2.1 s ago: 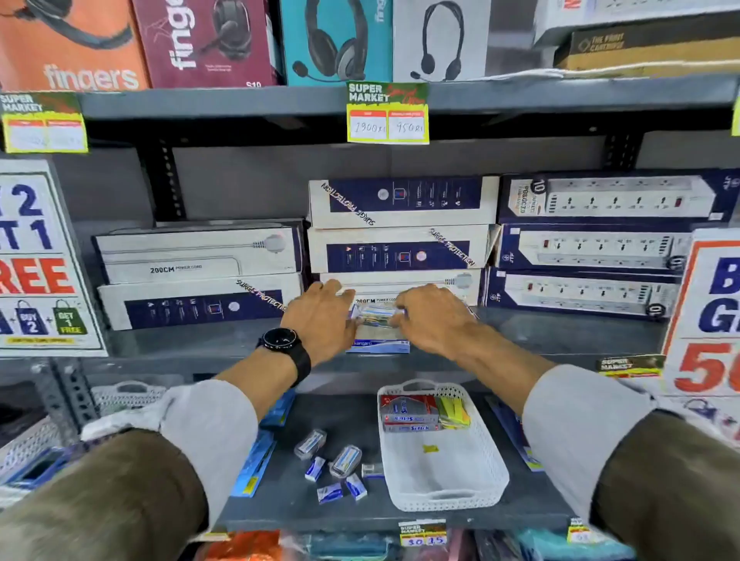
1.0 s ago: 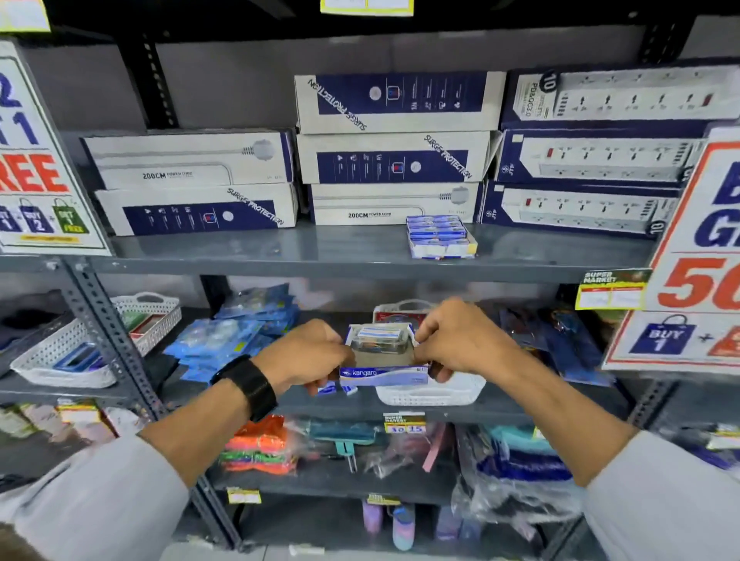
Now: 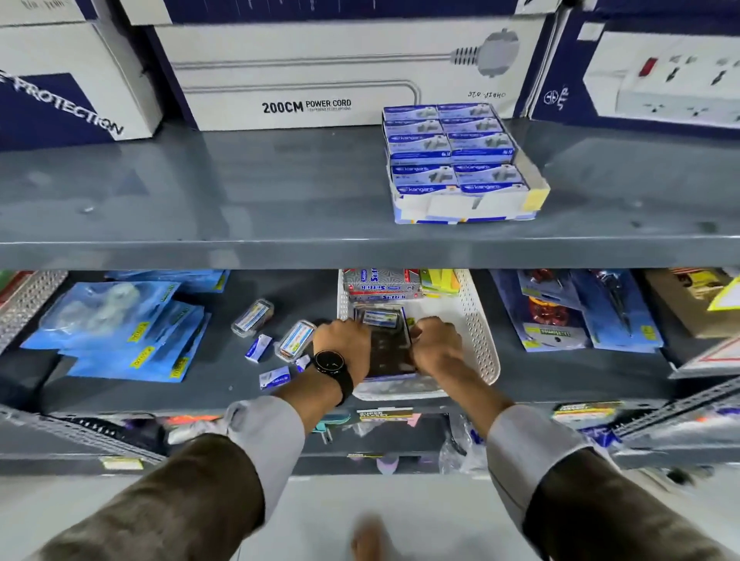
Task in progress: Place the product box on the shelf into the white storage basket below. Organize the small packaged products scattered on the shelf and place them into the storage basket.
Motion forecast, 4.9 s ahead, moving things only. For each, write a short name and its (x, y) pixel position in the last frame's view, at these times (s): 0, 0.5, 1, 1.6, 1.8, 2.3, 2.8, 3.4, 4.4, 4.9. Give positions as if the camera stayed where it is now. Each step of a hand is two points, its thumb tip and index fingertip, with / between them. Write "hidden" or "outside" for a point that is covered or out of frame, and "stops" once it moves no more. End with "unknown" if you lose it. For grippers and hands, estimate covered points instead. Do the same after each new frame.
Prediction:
carton of blue staple packs: (459, 164) (459, 164) (459, 164) (459, 164) (461, 183) (438, 400) (438, 327) (432, 339) (464, 318) (464, 318)
left hand: (350, 342)/(353, 341) (372, 362)/(372, 334) (398, 157)/(390, 173) (404, 129)/(383, 177) (392, 168)/(385, 221) (400, 409)/(377, 443) (416, 324)/(409, 332) (414, 336)/(413, 339) (252, 374)/(243, 350) (254, 374)/(245, 347)
right hand: (420, 346)/(411, 338) (421, 371)/(414, 352) (588, 142)/(568, 98) (564, 170)/(547, 182) (560, 207)/(506, 211) (551, 467)/(521, 433) (490, 341)/(482, 329) (468, 356)/(460, 340) (315, 341)/(286, 324) (313, 336)/(286, 327)

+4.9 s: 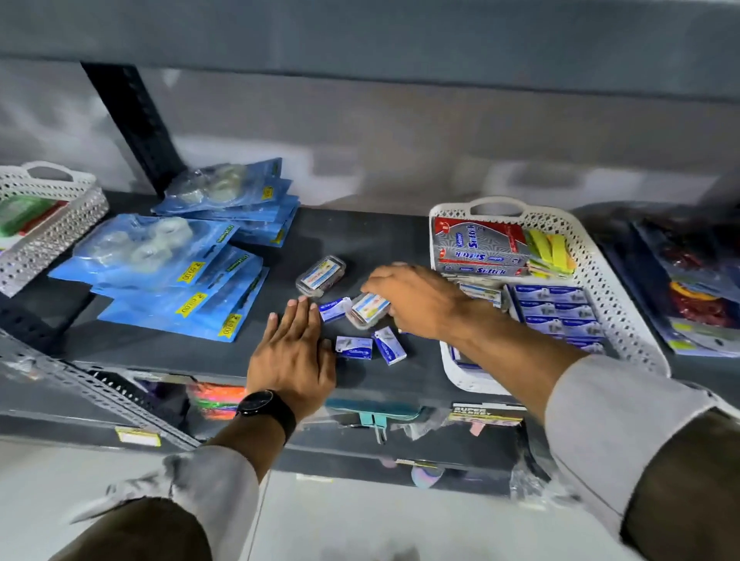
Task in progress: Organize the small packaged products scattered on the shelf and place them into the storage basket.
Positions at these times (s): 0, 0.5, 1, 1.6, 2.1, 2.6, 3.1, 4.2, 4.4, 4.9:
small clear plastic case: (368, 309) (485, 303) (479, 319) (480, 322) (484, 317) stops
small clear plastic case: (320, 275) (320, 275) (320, 275) (320, 275) (321, 278) (338, 276) (485, 302) (492, 349) stops
small blue and white staple pack: (354, 347) (354, 347) (354, 347) (354, 347) (354, 347) (354, 347) (354, 347) (353, 349) (350, 345) (473, 303)
right hand: (401, 303)/(367, 290) (510, 330)/(490, 292) (492, 345)/(492, 306) (496, 334)/(483, 299) (363, 278)/(323, 255) (353, 285)/(339, 271) (489, 334)/(484, 306) (359, 351)/(351, 330) (351, 358)/(343, 340) (476, 321)/(470, 295)

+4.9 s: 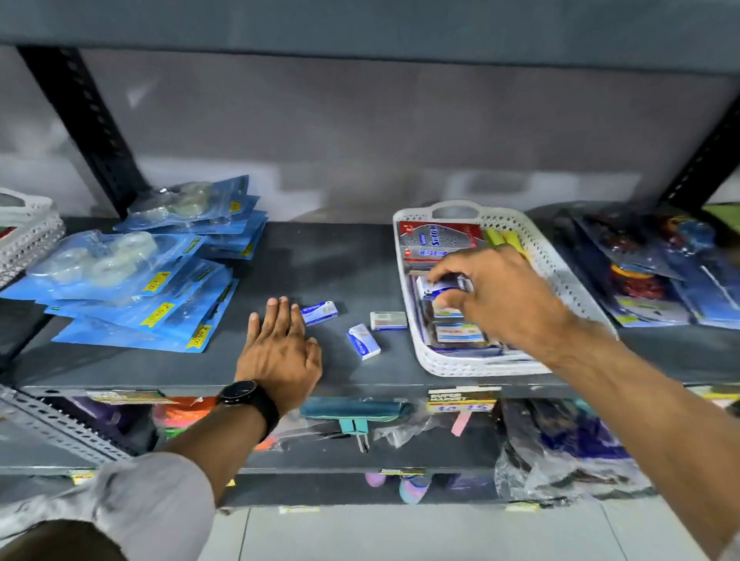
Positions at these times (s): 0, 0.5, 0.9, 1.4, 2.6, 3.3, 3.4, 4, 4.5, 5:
small blue and white staple pack: (441, 288) (538, 330) (516, 336) hidden hidden hidden hidden hidden hidden hidden
small blue and white staple pack: (319, 312) (319, 312) (319, 312) (319, 312) (533, 316) hidden hidden hidden hidden hidden
small blue and white staple pack: (388, 320) (388, 320) (388, 320) (388, 320) (388, 320) (388, 320) (388, 320) (388, 320) (418, 304) (453, 285)
left hand: (309, 340)/(292, 305) (315, 341)/(299, 306) (315, 339)/(299, 305) (313, 339)/(297, 304) (345, 331)/(334, 297) stops
right hand: (444, 304)/(436, 280) (541, 350)/(533, 330) (531, 336)/(520, 333) (375, 301)/(353, 294) (543, 325)/(517, 309) (542, 341)/(534, 347) (542, 342)/(532, 348) (419, 292)/(404, 288) (389, 311)/(373, 307) (469, 286)/(464, 258)

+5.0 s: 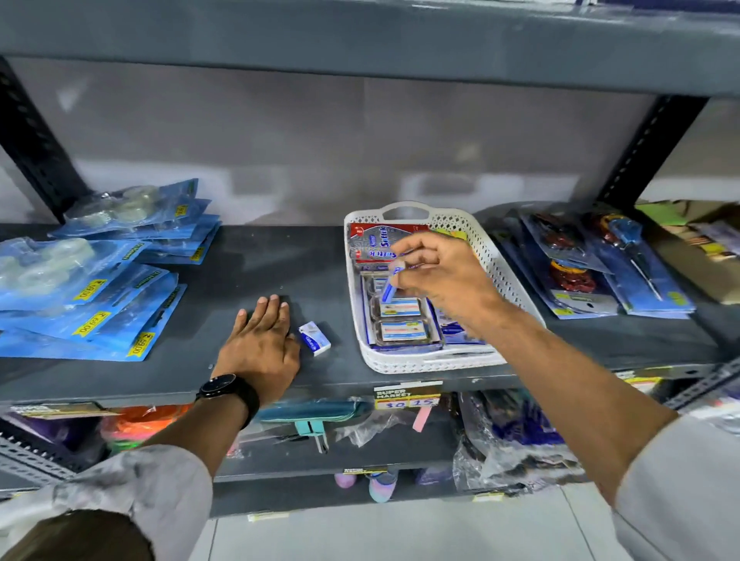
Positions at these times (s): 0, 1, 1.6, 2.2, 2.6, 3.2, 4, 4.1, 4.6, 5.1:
small blue and white staple pack: (314, 338) (314, 338) (314, 338) (320, 296) (387, 307) (477, 323) hidden hidden hidden hidden
left hand: (288, 334)/(280, 300) (289, 332)/(282, 301) (291, 332)/(282, 300) (289, 332)/(282, 299) (289, 332)/(281, 300) (290, 332)/(282, 300) (290, 332)/(282, 300) (290, 332)/(283, 301) (293, 306)/(289, 290) (435, 318)/(406, 282)
right hand: (402, 285)/(396, 258) (505, 323)/(490, 320) (342, 330)/(316, 308) (328, 305)/(325, 284) (472, 326)/(503, 311) (471, 333)/(507, 313) (504, 327)/(496, 321) (504, 327)/(496, 320) (494, 328)/(498, 325) (466, 331)/(448, 288)

